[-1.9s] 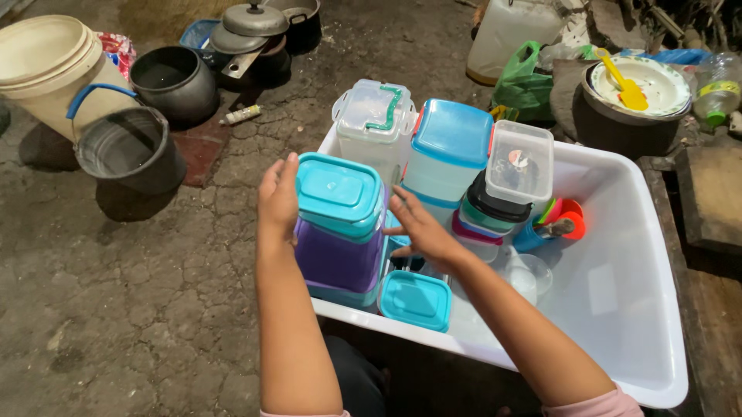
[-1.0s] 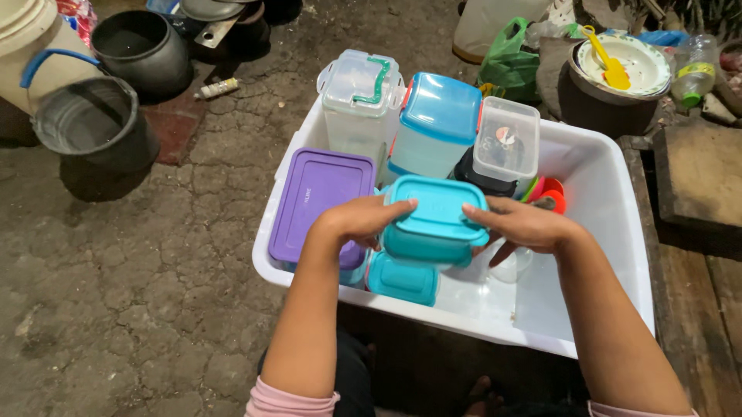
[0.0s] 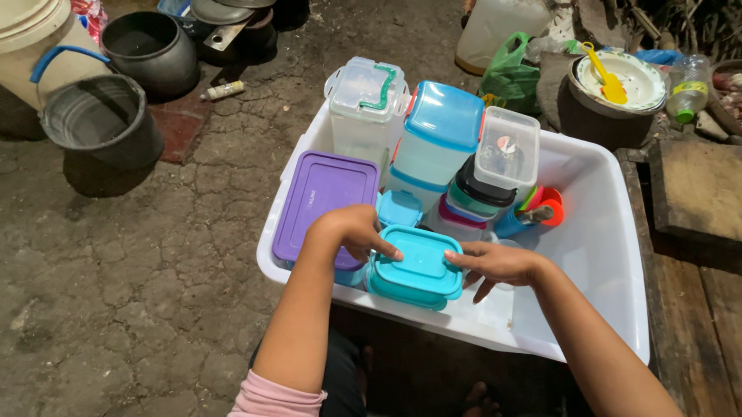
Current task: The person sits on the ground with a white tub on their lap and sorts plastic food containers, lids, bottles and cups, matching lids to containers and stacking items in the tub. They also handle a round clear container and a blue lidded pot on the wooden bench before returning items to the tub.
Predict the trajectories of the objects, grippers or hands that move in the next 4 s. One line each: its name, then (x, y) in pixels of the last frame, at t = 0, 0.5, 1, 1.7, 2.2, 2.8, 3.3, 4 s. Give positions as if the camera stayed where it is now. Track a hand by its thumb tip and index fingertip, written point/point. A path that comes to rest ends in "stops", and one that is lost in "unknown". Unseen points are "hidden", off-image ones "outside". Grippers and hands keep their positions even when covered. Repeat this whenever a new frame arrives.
teal-lidded rectangular container: (420, 262) (411, 269) (449, 210) (422, 254) (442, 220) (410, 269) stops
left hand: (396, 259)/(369, 249) (385, 245)/(377, 249) (401, 202)/(398, 198) (385, 239)/(382, 239) (387, 190)/(387, 187) (399, 183)/(397, 177) (420, 179)/(417, 166) (545, 213)/(547, 201)
right hand: (447, 254)/(442, 255) (435, 258)/(440, 260) (483, 206)/(480, 215) (429, 243)/(437, 243) (460, 213)/(464, 214) (431, 262)/(435, 262) (435, 251)/(435, 246) (537, 233)/(541, 224)

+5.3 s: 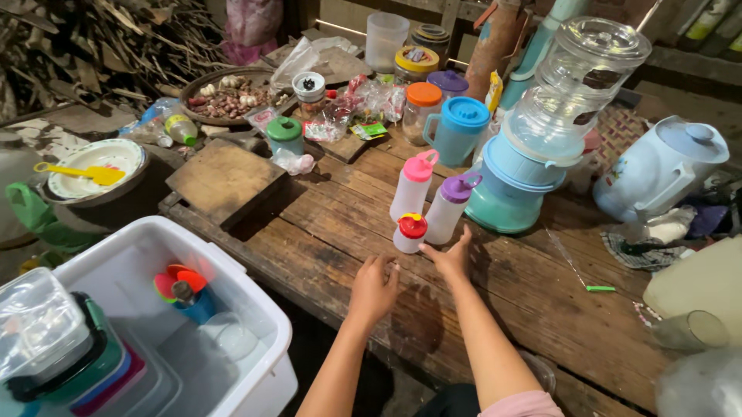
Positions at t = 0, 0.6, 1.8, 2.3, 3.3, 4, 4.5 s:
round green lidded container: (502, 206) (502, 206) (502, 206) (503, 196) (499, 219) (501, 259) (514, 282)
round blue container stack with cartoon-face lid: (524, 162) (524, 162) (524, 162) (532, 153) (527, 176) (526, 222) (528, 240)
clear round plastic container: (595, 56) (595, 56) (595, 56) (609, 43) (600, 60) (606, 116) (580, 142)
clear round plastic container: (570, 93) (570, 93) (570, 93) (582, 84) (574, 103) (584, 160) (577, 186)
clear round plastic container: (547, 125) (547, 125) (547, 125) (559, 116) (549, 140) (547, 195) (544, 216)
left hand: (398, 267)/(393, 257) (400, 245)/(392, 234) (431, 247)/(424, 234) (435, 246)/(427, 235) (461, 253)/(452, 238) (484, 250)/(469, 235) (534, 246)/(479, 194)
right hand: (422, 246)/(468, 225) (403, 233)/(453, 205) (528, 205)/(524, 222) (522, 193)/(523, 211) (512, 218)/(513, 228) (508, 267)/(504, 275) (507, 289)/(497, 295)

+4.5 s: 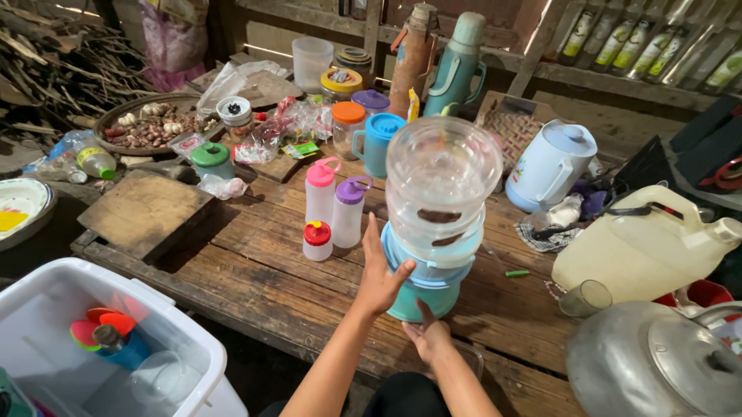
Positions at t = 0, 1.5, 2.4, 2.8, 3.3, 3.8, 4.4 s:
round blue container stack with cartoon-face lid: (428, 255) (436, 241) stops
clear round plastic container: (444, 168) (237, 307) (282, 280) (300, 292) (306, 302) stops
clear round plastic container: (439, 208) (367, 217) (321, 270) (320, 275) (311, 276) (307, 284) (307, 284)
clear round plastic container: (435, 233) (450, 203) stops
left hand: (414, 265)/(369, 220) (333, 237)/(327, 206) (273, 277)/(252, 258) (285, 278)/(280, 267) (271, 277)/(285, 283) (260, 278)/(254, 272) (376, 246)/(363, 227)
right hand: (422, 301)/(417, 307) (382, 228)/(414, 195) (343, 273)/(351, 261) (347, 274)/(349, 273) (333, 274)/(338, 267) (325, 290)/(343, 267) (418, 250)/(479, 228)

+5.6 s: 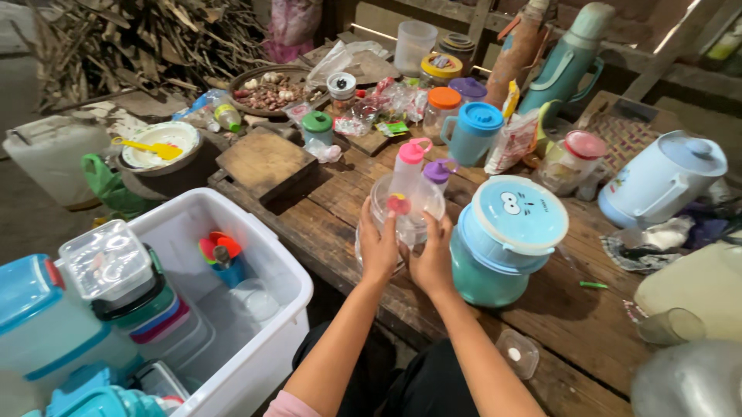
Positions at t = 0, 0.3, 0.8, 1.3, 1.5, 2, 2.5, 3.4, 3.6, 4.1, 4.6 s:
round green lidded container: (487, 281) (487, 281) (487, 281) (483, 282) (482, 283) (487, 280) (578, 295) (491, 215) (370, 209) (200, 258) (208, 289)
round blue container stack with cartoon-face lid: (514, 224) (514, 224) (514, 224) (514, 223) (514, 224) (503, 212) (494, 222) (465, 259) stops
clear round plastic container: (407, 206) (390, 223) stops
left hand: (391, 214)/(368, 196) (380, 235)/(354, 217) (442, 248)/(426, 225) (478, 251)/(470, 243) (483, 252)/(481, 241) (470, 242)/(462, 227) (463, 251)/(450, 233) (395, 280)/(399, 278) (291, 249)/(310, 249) (173, 263)/(186, 264) (192, 299)/(192, 307)
right hand: (401, 245)/(421, 211) (389, 261)/(405, 228) (512, 275)/(528, 275) (516, 288)/(516, 290) (510, 293)/(513, 295) (501, 272)/(498, 288) (592, 306)/(615, 336) (533, 252)/(530, 244) (420, 240)/(430, 220) (237, 252)/(257, 233) (242, 268)/(259, 255)

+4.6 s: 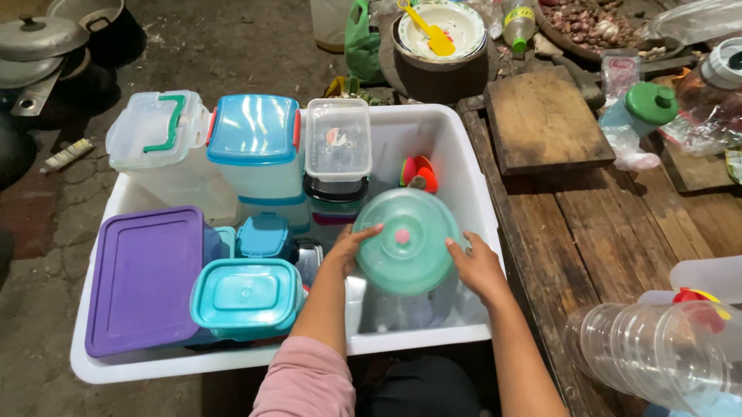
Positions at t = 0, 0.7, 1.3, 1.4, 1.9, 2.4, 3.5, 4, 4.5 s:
round green lidded container: (406, 241) (393, 285) (393, 285) (394, 285) (393, 283) (388, 311) stops
left hand: (379, 229)/(369, 224) (392, 270)/(368, 243) (396, 266)/(375, 267) (394, 264)/(371, 265) (383, 266)/(364, 269) (426, 242)/(408, 239) outside outside/(668, 403) outside
right hand: (447, 241)/(467, 231) (467, 247)/(478, 231) (465, 251)/(479, 232) (465, 251)/(479, 232) (462, 249)/(475, 230) (475, 262)/(487, 238) outside outside outside

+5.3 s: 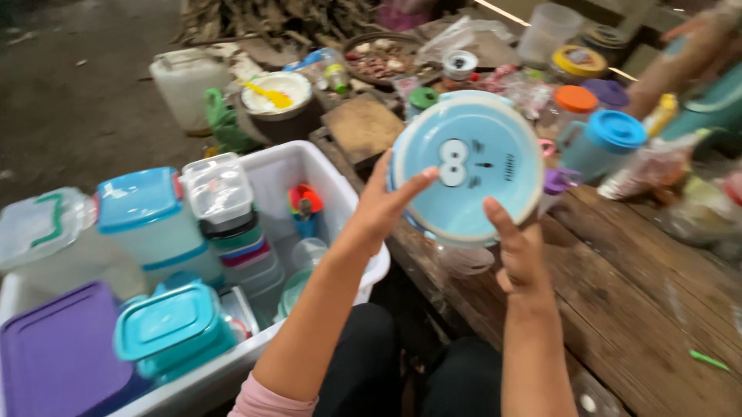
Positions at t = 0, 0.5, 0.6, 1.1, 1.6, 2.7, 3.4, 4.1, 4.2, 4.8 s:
round blue container stack with cartoon-face lid: (466, 169) (312, 215) (311, 229) (305, 250) (307, 266) (322, 282) (328, 278) (319, 266) stops
left hand: (430, 171)/(415, 142) (286, 204)/(293, 205) (284, 212)/(293, 217) (284, 228)/(292, 238) (288, 249)/(290, 268) (303, 264)/(303, 271) (313, 260)/(311, 263) (387, 193)/(377, 180) (422, 196)/(415, 186) (457, 203)/(448, 207)
right hand: (487, 204)/(502, 175) (320, 231)/(323, 213) (320, 245)/(327, 239) (314, 266)/(323, 261) (311, 277)/(319, 266) (319, 268)/(337, 250) (319, 212)/(326, 193) (493, 160)/(509, 148) (538, 170)/(546, 168) (528, 206)/(509, 221)

